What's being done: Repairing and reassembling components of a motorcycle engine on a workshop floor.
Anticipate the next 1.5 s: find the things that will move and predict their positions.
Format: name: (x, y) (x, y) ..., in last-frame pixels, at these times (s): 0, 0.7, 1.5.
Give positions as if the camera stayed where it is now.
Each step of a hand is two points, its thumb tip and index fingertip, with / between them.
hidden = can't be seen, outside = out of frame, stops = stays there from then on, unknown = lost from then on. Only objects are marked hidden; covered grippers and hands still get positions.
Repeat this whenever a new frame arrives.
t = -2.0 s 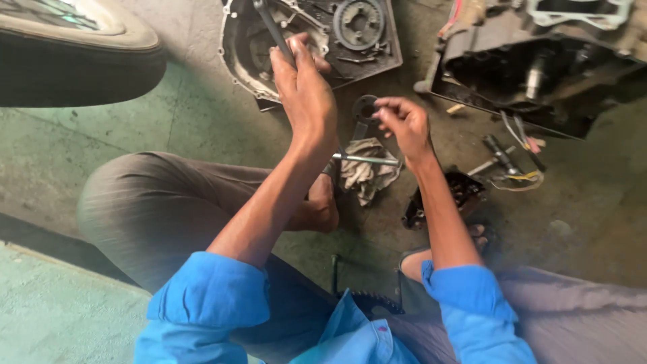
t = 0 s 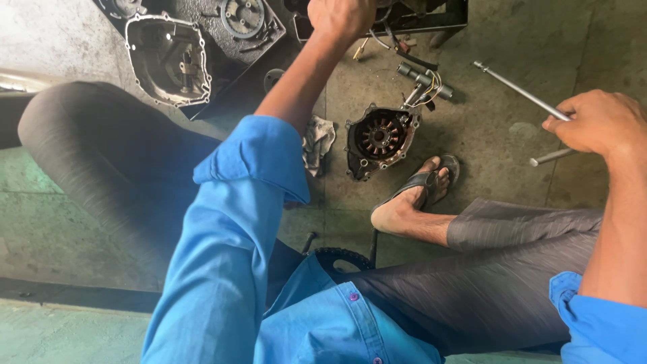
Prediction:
silver T-handle socket wrench: (536, 101) (521, 86) (519, 70)
left hand: outside/(360, 4) outside/(365, 8) outside/(367, 43)
right hand: (549, 126)/(558, 120) (507, 111)/(515, 114) (554, 57)/(543, 73)

